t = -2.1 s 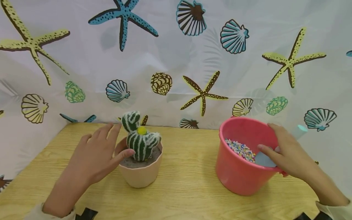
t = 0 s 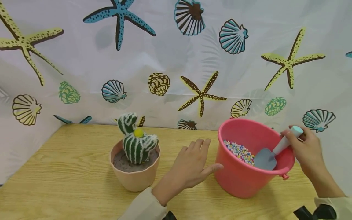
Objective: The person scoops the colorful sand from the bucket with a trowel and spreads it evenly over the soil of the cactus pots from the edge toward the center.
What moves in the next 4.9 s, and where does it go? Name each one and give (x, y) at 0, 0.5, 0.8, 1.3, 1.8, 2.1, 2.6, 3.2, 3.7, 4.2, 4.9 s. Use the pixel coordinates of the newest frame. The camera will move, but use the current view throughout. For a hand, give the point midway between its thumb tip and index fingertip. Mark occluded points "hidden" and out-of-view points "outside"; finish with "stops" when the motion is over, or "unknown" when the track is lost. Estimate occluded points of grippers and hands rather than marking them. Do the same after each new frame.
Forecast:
light blue plastic trowel: (276, 152) (272, 146) (270, 142) (264, 138) (265, 139) (264, 140) (260, 140) (258, 141) (256, 142) stops
left hand: (203, 147) (207, 141) (212, 139) (213, 137) stops
right hand: (266, 127) (262, 121) (259, 117) (251, 117) (256, 118) (253, 118) (252, 119) (254, 119) (252, 120) (249, 121) (255, 121)

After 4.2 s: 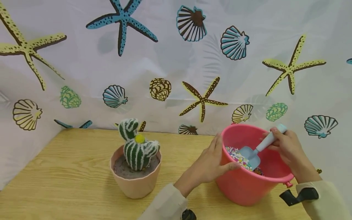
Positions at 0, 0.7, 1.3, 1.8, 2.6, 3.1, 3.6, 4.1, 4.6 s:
light blue plastic trowel: (258, 150) (261, 150) (260, 147) (259, 146) (260, 141) (257, 137) (252, 135) (240, 134) (227, 133)
left hand: (216, 142) (217, 142) (217, 143) (216, 142) (214, 143) (205, 143) (196, 144) (187, 144) (176, 145)
right hand: (250, 126) (256, 126) (259, 127) (259, 124) (262, 122) (264, 122) (260, 120) (249, 118) (238, 117)

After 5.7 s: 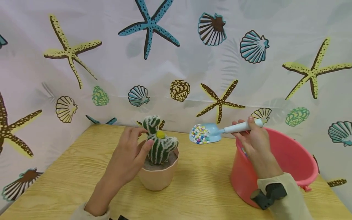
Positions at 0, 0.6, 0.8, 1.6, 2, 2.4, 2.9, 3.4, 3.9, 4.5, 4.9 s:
light blue plastic trowel: (223, 131) (216, 132) (214, 132) (205, 136) (203, 138) (199, 140) (197, 139) (196, 139) (194, 137) (193, 136) (196, 133)
left hand: (144, 133) (136, 134) (136, 134) (138, 141) (141, 146) (143, 148) (141, 149) stops
right hand: (234, 115) (226, 116) (224, 116) (214, 119) (210, 120) (207, 121) (204, 121) (201, 117) (196, 114) (194, 112) (195, 111)

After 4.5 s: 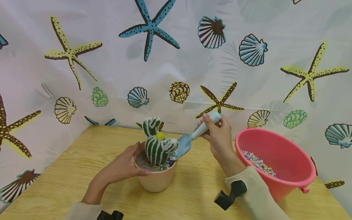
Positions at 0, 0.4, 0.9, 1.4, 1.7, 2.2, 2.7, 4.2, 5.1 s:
light blue plastic trowel: (193, 137) (195, 134) (193, 137) (206, 135) (214, 134) (232, 130) (244, 131) (277, 134) (284, 144)
right hand: (194, 114) (195, 112) (194, 115) (209, 113) (218, 111) (236, 109) (249, 110) (286, 115) (285, 121)

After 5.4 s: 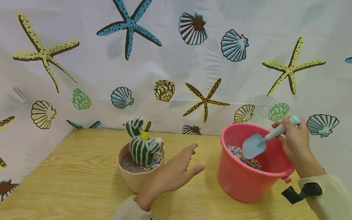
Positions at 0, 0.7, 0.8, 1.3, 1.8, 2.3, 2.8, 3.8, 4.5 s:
light blue plastic trowel: (267, 138) (265, 139) (264, 139) (266, 144) (266, 146) (264, 144) (259, 142) (258, 140) (267, 147)
left hand: (190, 148) (197, 144) (199, 145) (202, 144) (207, 142) (216, 140) stops
right hand: (265, 116) (256, 115) (255, 116) (249, 120) (255, 125) (254, 124) (249, 121) (254, 118) (257, 125)

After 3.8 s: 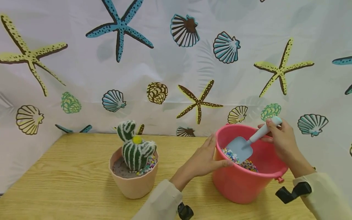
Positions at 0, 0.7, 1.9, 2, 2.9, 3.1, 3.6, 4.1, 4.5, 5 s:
light blue plastic trowel: (251, 141) (260, 147) (247, 145) (247, 145) (253, 141) (253, 141) (254, 139) (255, 138) (251, 137) (248, 135)
right hand: (247, 119) (250, 126) (247, 124) (247, 124) (257, 123) (258, 122) (260, 123) (260, 122) (257, 121) (256, 120)

